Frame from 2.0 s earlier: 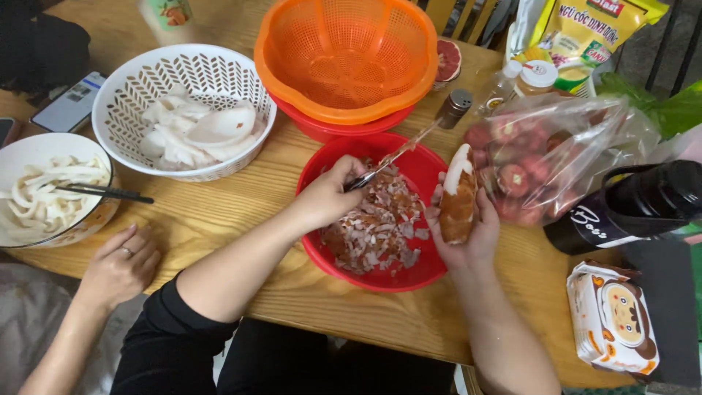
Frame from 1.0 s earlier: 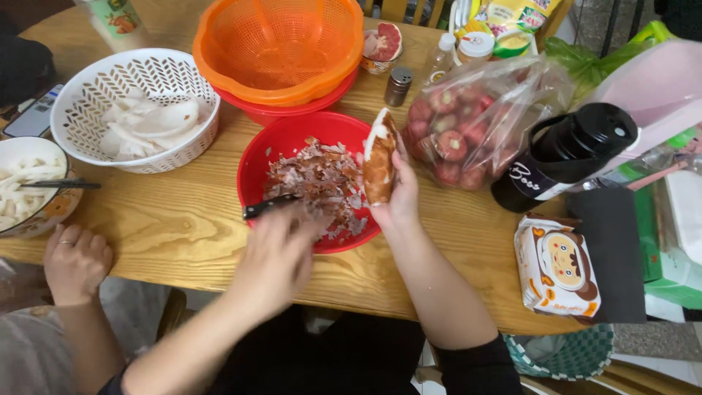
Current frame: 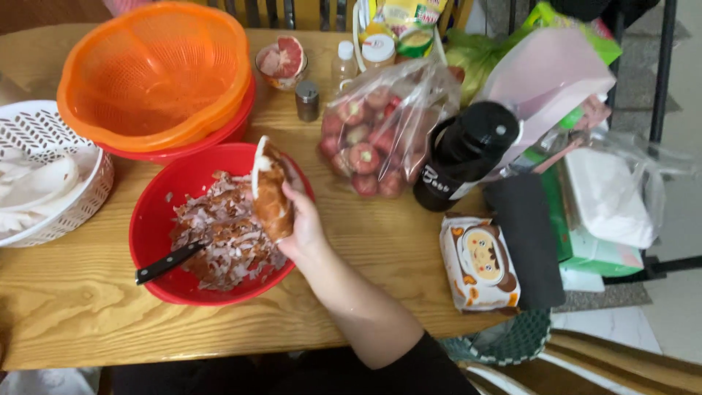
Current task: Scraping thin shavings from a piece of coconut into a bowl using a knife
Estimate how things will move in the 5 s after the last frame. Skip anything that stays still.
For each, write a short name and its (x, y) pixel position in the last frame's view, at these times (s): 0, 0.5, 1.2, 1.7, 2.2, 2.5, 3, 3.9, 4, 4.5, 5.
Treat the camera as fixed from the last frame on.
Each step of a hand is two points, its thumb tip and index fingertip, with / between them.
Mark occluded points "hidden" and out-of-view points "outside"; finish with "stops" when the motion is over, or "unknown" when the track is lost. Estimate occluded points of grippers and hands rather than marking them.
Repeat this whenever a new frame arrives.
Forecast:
black-handled knife: (193, 249) (193, 249) (193, 249) (191, 222) (188, 189) (209, 213) (227, 205) (235, 224) (237, 223) (224, 220) (229, 223)
brown-skinned coconut piece: (271, 190) (266, 195) (261, 200) (266, 194) (272, 193) (269, 195) (275, 193) (291, 187) (292, 189) (282, 185) (291, 191)
right hand: (283, 182)/(280, 157) (280, 191)/(258, 171) (280, 198)/(258, 173) (284, 195)/(266, 170) (289, 193)/(274, 169) (283, 197)/(278, 170) (286, 185)/(287, 161) (302, 185)/(285, 175) (300, 187)/(293, 174) (300, 177)/(275, 175) (310, 200)/(281, 189)

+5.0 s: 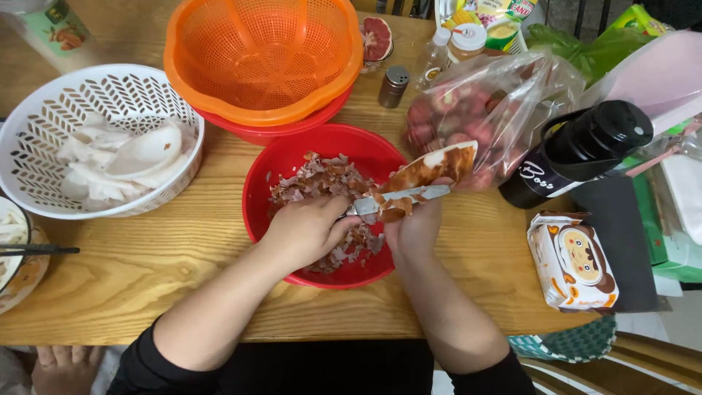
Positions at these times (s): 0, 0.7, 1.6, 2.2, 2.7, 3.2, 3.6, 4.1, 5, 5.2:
black-handled knife: (372, 204) (366, 196) (375, 211) (375, 208) (372, 207) (370, 204) (367, 195) (362, 188) (368, 197) (370, 198)
brown-skinned coconut piece: (428, 176) (417, 179) (418, 173) (398, 177) (391, 179) (406, 171) (403, 172) (390, 179) (413, 173) (403, 176)
left hand: (356, 222)/(344, 212) (353, 212)/(339, 203) (356, 225)/(345, 214) (355, 222)/(345, 211) (353, 222)/(341, 211) (352, 219)/(340, 209) (351, 213)/(337, 201) (347, 209)/(331, 197) (349, 216)/(337, 204) (349, 216)/(337, 203)
right hand: (445, 186)/(419, 173) (443, 178)/(412, 161) (449, 174)/(409, 149) (422, 170)/(383, 156) (417, 162)/(373, 161) (434, 157)/(392, 152) (424, 165)/(391, 162) (392, 168)/(373, 158) (437, 157)/(391, 153) (429, 160)/(387, 155)

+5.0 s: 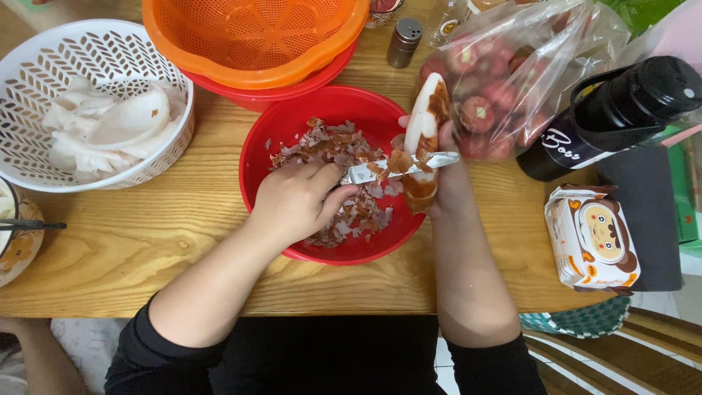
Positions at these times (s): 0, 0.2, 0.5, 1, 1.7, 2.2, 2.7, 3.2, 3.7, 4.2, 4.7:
brown-skinned coconut piece: (424, 143) (414, 146) (424, 144) (422, 146) (397, 157) (415, 151) (410, 155) (414, 141) (388, 154) (386, 161) (413, 138)
right hand: (453, 124)/(401, 120) (445, 127)/(397, 122) (449, 126)/(403, 125) (423, 145)/(403, 137) (402, 153)/(388, 152) (435, 127)/(383, 135) (424, 133)/(379, 155) (431, 135)/(396, 123) (407, 142)/(390, 129) (403, 161)/(393, 156) (439, 121)/(407, 122)

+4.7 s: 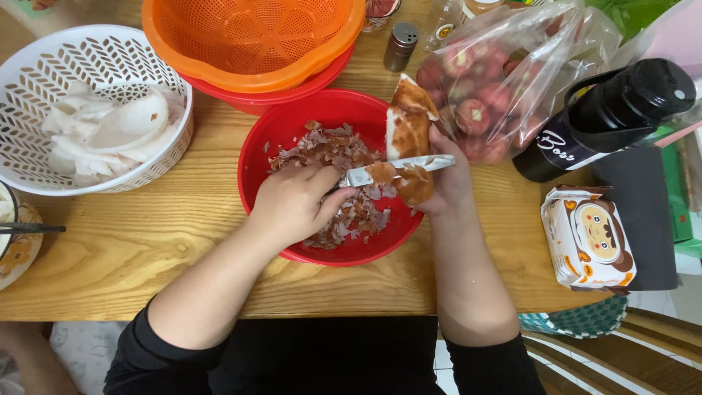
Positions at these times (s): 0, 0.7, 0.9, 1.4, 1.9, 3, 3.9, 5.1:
brown-skinned coconut piece: (410, 139) (388, 160) (414, 146) (427, 133) (428, 133) (405, 141) (396, 147) (415, 140)
right hand: (435, 122)/(404, 123) (419, 138)/(389, 141) (430, 139)/(399, 130) (447, 128)/(413, 126) (449, 126)/(433, 117) (422, 129)/(412, 115) (405, 142)/(404, 106) (422, 130)/(421, 107)

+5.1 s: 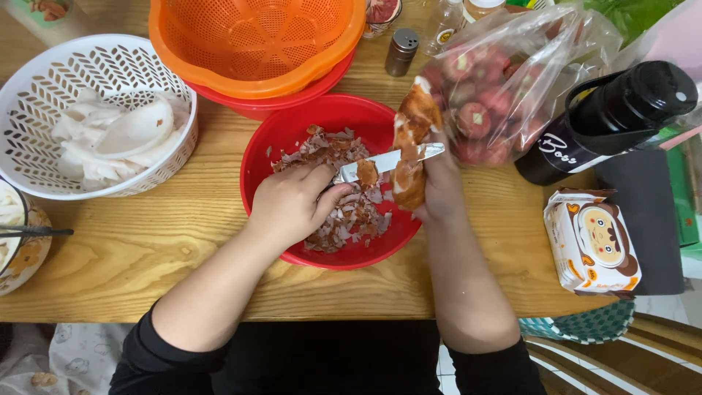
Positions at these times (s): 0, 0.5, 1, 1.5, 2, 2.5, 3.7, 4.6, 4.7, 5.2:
black-handled knife: (365, 168) (364, 166) (361, 163) (369, 172) (373, 182) (371, 179) (366, 172) stops
brown-skinned coconut piece: (414, 144) (408, 149) (388, 162) (417, 143) (427, 137) (418, 142) (409, 152) (425, 140) (430, 138) (416, 147)
left hand: (346, 191)/(332, 177) (344, 189)/(331, 175) (342, 188)/(331, 174) (349, 190)/(340, 183) (350, 201)/(340, 190) (348, 198)/(338, 186) (345, 193)/(335, 178) stops
right hand: (420, 134)/(419, 111) (418, 143)/(410, 127) (397, 156)/(386, 135) (435, 127)/(408, 132) (447, 124)/(415, 126) (436, 130)/(407, 131) (429, 140)/(396, 140) (441, 130)/(416, 133) (450, 129)/(422, 129) (431, 134)/(410, 131)

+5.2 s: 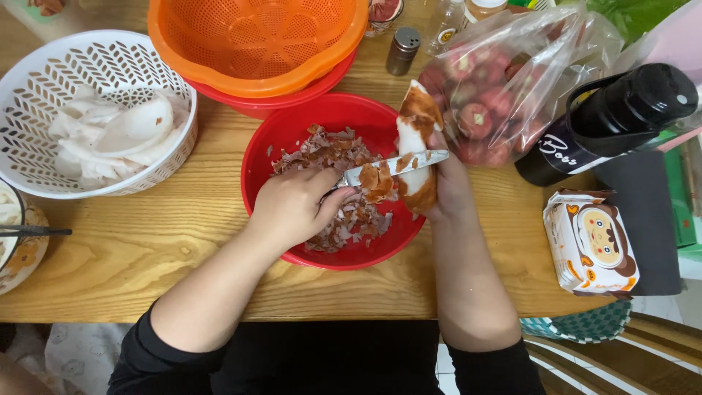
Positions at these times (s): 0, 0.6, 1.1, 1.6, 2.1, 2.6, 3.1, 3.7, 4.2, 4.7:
brown-skinned coconut piece: (418, 147) (410, 149) (410, 153) (399, 160) (399, 152) (422, 141) (410, 146) (399, 150) (400, 150) (421, 142)
right hand: (433, 135)/(412, 131) (417, 139)/(410, 123) (416, 151)/(409, 129) (403, 144)/(389, 131) (415, 141)/(396, 132) (450, 121)/(414, 121) (435, 129)/(419, 112) (426, 134)/(416, 106) (423, 135)/(418, 106) (443, 124)/(434, 105)

